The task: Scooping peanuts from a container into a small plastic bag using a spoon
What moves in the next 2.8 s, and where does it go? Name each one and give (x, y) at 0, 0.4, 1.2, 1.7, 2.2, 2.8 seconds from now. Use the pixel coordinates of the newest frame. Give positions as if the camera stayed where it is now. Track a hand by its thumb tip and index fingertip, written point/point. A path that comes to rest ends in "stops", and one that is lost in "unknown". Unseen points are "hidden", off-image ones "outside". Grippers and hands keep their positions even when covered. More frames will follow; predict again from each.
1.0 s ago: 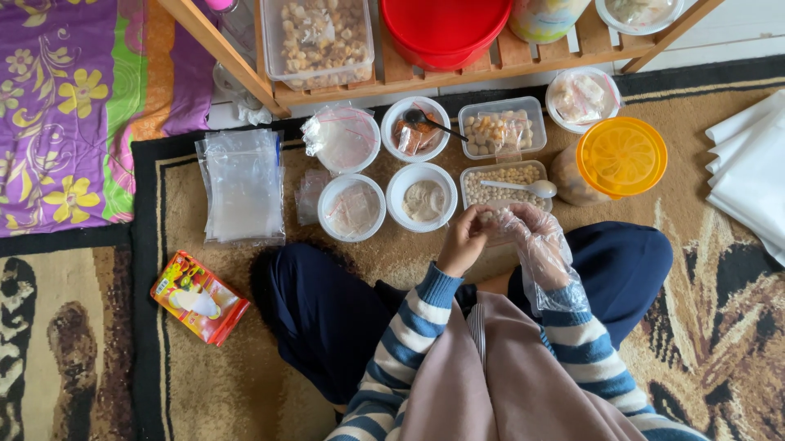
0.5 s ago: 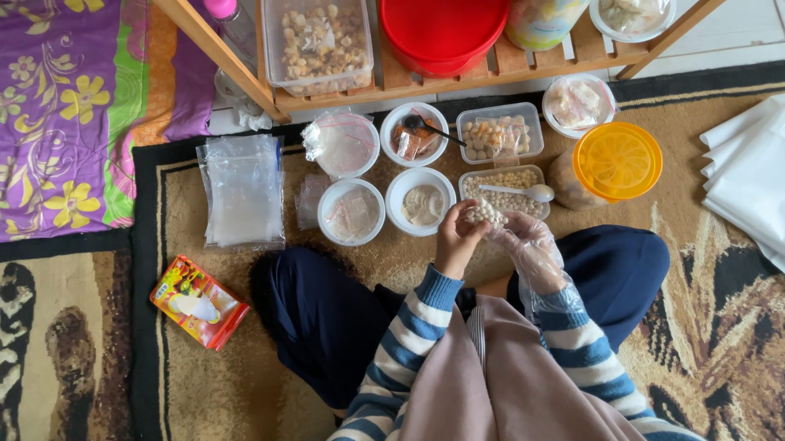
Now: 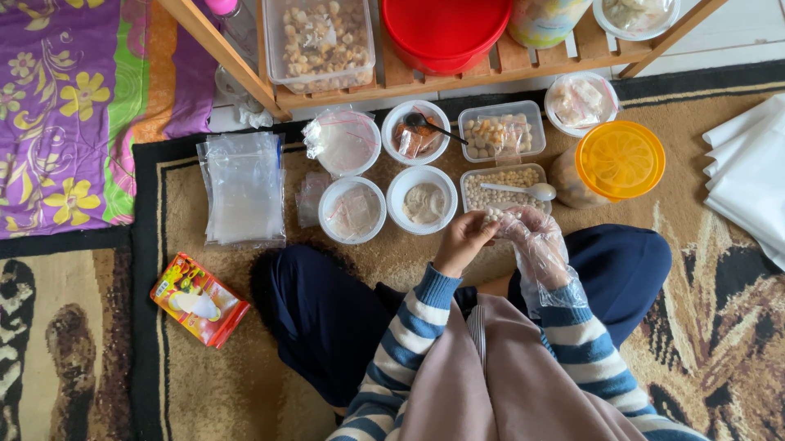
small clear plastic bag of peanuts: (494, 218) (493, 218) (490, 213) (486, 223) (495, 201) (485, 150)
left hand: (497, 221)/(492, 216) (501, 222)/(494, 213) (458, 201)/(471, 193) (496, 223)/(492, 206) (470, 209)/(464, 199) (434, 196)/(431, 188)
right hand: (490, 215)/(494, 214) (499, 212)/(504, 209) (504, 210)/(512, 210) (506, 206)/(500, 205) (509, 186)/(510, 191) (543, 137)/(544, 140)

